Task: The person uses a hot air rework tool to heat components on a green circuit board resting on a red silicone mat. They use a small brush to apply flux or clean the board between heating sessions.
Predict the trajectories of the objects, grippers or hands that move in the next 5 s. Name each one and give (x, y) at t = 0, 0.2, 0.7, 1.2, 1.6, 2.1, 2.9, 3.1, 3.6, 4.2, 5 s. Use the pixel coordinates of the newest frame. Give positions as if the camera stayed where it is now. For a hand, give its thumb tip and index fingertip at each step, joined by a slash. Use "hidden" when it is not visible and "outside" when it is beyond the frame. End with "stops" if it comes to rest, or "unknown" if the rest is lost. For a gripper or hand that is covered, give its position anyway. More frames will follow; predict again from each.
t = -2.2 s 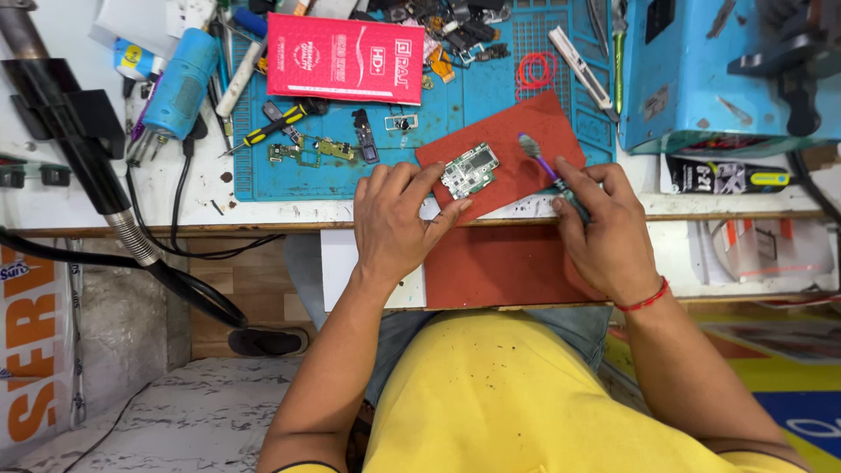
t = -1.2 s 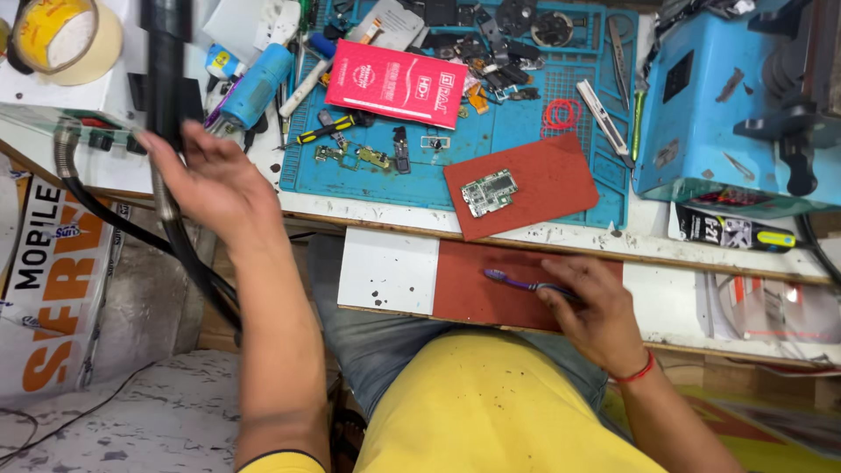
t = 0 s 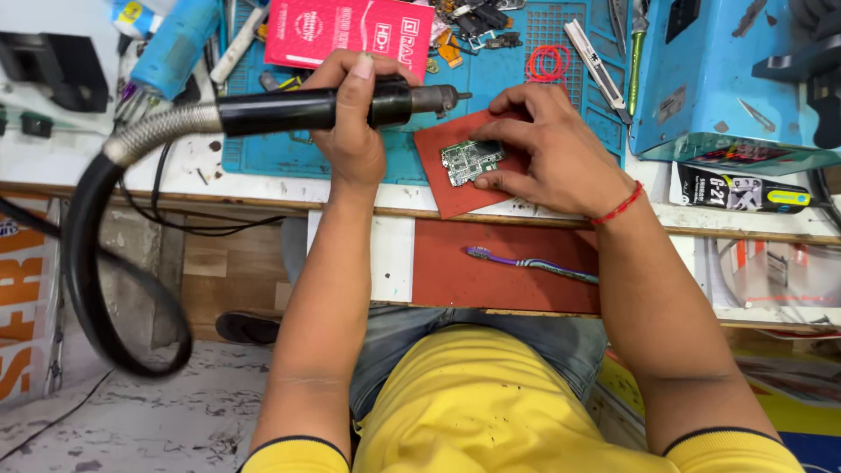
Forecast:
black hot air gun with hose: (315, 109) (326, 104) (342, 115) (339, 104) (336, 96) (333, 93) (336, 97) (337, 98) (341, 105) (351, 103) (353, 114)
green circuit board: (472, 159) (479, 151) (481, 137) (481, 129) (490, 123) (491, 124) (487, 122) (488, 116) (484, 115) (480, 130) (482, 133)
left hand: (359, 64)/(388, 78) (368, 81)/(399, 97) (388, 99)/(402, 111) (399, 86)/(409, 100) (392, 79)/(404, 94) (371, 78)/(389, 90) (384, 86)/(401, 102) (386, 80)/(405, 90) (397, 86)/(413, 90) (406, 85)/(417, 92) (415, 94)/(423, 95)
right hand: (481, 187)/(478, 137) (492, 179)/(484, 126) (499, 158)/(492, 108) (507, 144)/(499, 100) (518, 137)/(507, 96) (519, 135)/(508, 91) (517, 139)/(507, 97) (516, 136)/(508, 94) (517, 136)/(508, 93) (518, 132)/(508, 101) (521, 133)/(508, 101)

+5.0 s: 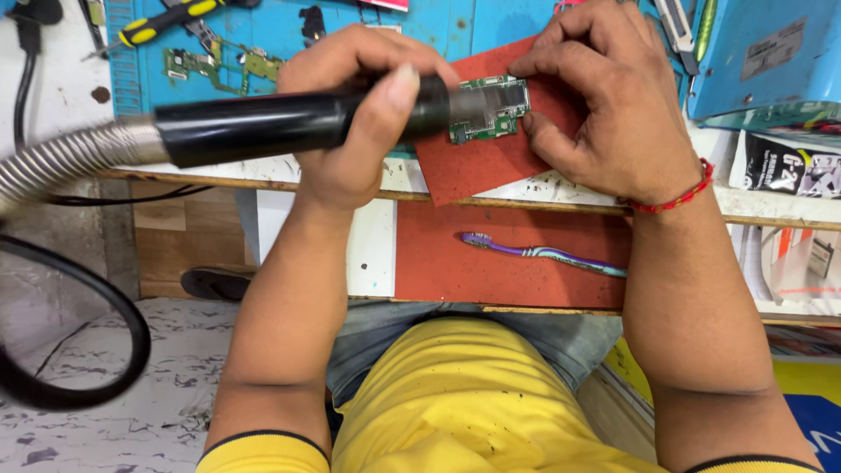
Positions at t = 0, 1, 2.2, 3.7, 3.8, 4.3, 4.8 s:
black hot air gun with hose: (305, 122) (292, 110) (274, 108) (299, 117) (287, 108) (271, 105) (284, 114)
green circuit board: (488, 108) (492, 90) (500, 83) (515, 94) stops
left hand: (406, 77)/(417, 75) (397, 67)/(418, 64) (388, 66)/(410, 74) (393, 62)/(405, 70) (380, 47)/(395, 53) (386, 75)/(401, 73) (386, 67)/(401, 69)
right hand: (544, 119)/(532, 75) (551, 113)/(538, 68) (548, 117)/(540, 65) (550, 124)/(538, 57) (550, 122)/(539, 59) (548, 118)/(545, 62) (546, 120)/(531, 55)

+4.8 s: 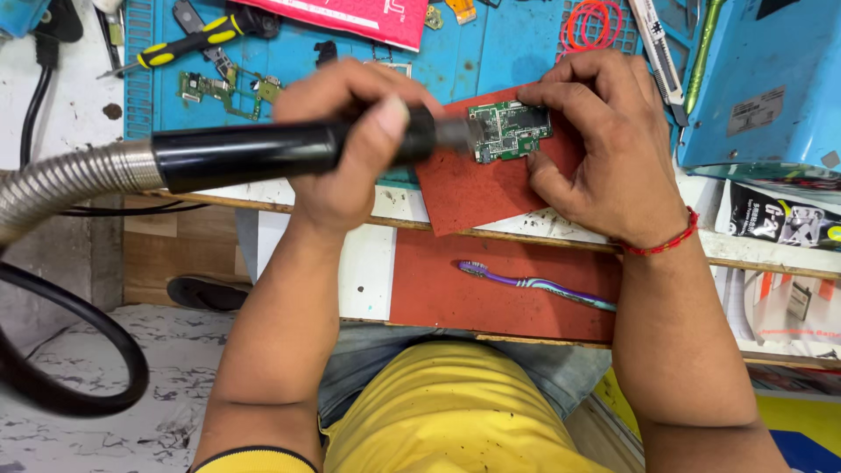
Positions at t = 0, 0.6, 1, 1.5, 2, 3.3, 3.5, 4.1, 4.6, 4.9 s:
black hot air gun with hose: (300, 148) (316, 169) (296, 149) (306, 153) (316, 163) (320, 163) (305, 145) (315, 154) (313, 156) (306, 153)
left hand: (398, 111)/(410, 109) (415, 128)/(424, 115) (397, 113)/(409, 105) (407, 122)/(414, 113) (417, 128)/(419, 112) (421, 122)/(425, 110) (417, 106)/(425, 112) (425, 110)/(425, 113) (423, 124)/(433, 115) (414, 105)/(425, 108)
right hand: (542, 155)/(530, 96) (539, 158)/(531, 100) (536, 158)/(528, 101) (532, 155)/(534, 97) (532, 151)/(542, 99) (557, 150)/(555, 101) (555, 150)/(554, 107) (548, 157)/(553, 110) (551, 151)/(559, 107) (557, 152)/(563, 111)

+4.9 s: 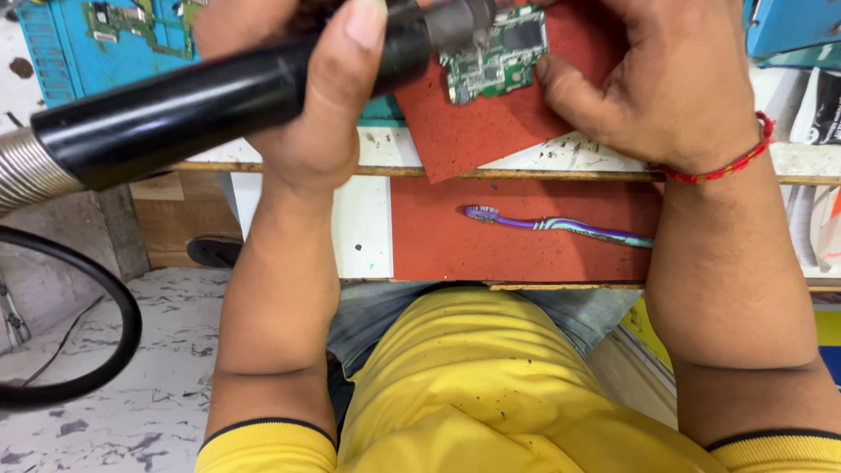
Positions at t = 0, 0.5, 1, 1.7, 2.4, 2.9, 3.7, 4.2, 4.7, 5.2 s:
black hot air gun with hose: (236, 97) (206, 89) (193, 67) (215, 62) (209, 87) (209, 93) (216, 94) (212, 93) (201, 67) (211, 69)
green circuit board: (494, 55) (511, 28) (507, 28) (514, 33) (508, 30) (509, 33) (514, 28) (505, 40) (504, 46) (501, 39)
left hand: (364, 14)/(388, 23) (338, 29)/(352, 32) (323, 22)/(347, 13) (342, 9)/(351, 8) (316, 21)/(303, 8) (342, 22)/(367, 18) (352, 30)/(372, 26) (351, 24)/(387, 35) (333, 10)/(351, 11) (345, 5)/(360, 7)
right hand: (570, 73)/(577, 15) (595, 61)/(607, 12) (554, 77)/(556, 8) (575, 75)/(560, 11) (564, 72)/(567, 8) (565, 74)/(559, 8) (560, 72)/(552, 7) (562, 75)/(546, 17) (552, 84)/(533, 20) (553, 80)/(552, 12)

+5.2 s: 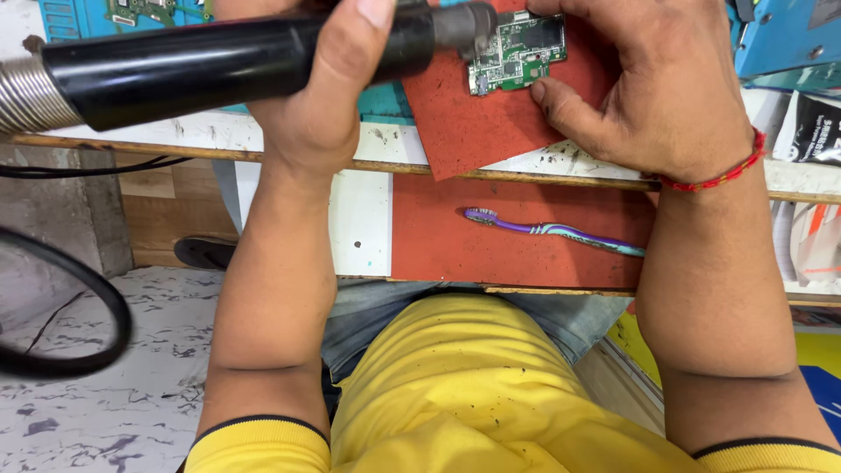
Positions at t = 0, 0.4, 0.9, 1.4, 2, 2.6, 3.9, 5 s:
black hot air gun with hose: (243, 62) (256, 52) (249, 67) (257, 77) (258, 84) (245, 74) (230, 71) (229, 82)
green circuit board: (516, 51) (513, 44) (497, 62) (494, 63) (500, 55) (514, 43) (532, 45) (529, 53)
left hand: (381, 8)/(391, 12) (400, 11)/(409, 38) (387, 23)/(380, 24) (402, 17)/(400, 29) (395, 25)/(417, 34) (374, 21)/(403, 27) (357, 18)/(382, 24) (347, 25)/(358, 20)
right hand: (564, 93)/(568, 28) (589, 67)/(601, 14) (573, 83)/(563, 32) (569, 82)/(562, 30) (576, 75)/(571, 30) (588, 72)/(576, 25) (572, 91)/(579, 35) (562, 95)/(568, 32)

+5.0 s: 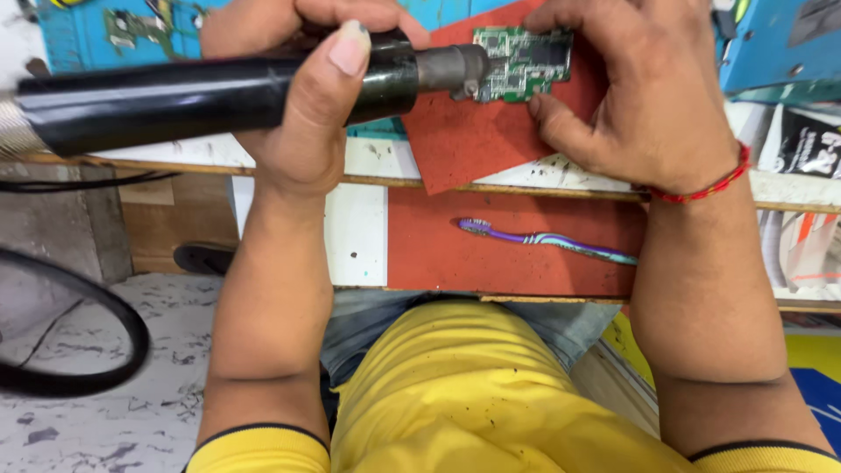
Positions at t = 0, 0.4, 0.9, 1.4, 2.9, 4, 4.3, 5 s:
black hot air gun with hose: (223, 96) (222, 74) (247, 85) (252, 84) (271, 91) (287, 107) (281, 91) (275, 77)
green circuit board: (523, 63) (521, 64) (522, 68) (516, 64) (503, 56) (504, 57) (504, 63) (500, 54)
left hand: (340, 40)/(351, 34) (345, 15)/(337, 5) (361, 23)/(380, 19) (368, 26)/(384, 20) (389, 43)/(405, 18) (408, 46)/(416, 14) (395, 36)/(406, 22) (392, 26)/(411, 6)
right hand: (556, 104)/(561, 43) (558, 99)/(553, 41) (552, 105)/(550, 36) (547, 98)/(550, 27) (557, 76)/(562, 16) (551, 76)/(558, 15) (557, 77)/(564, 22) (570, 71)/(559, 17)

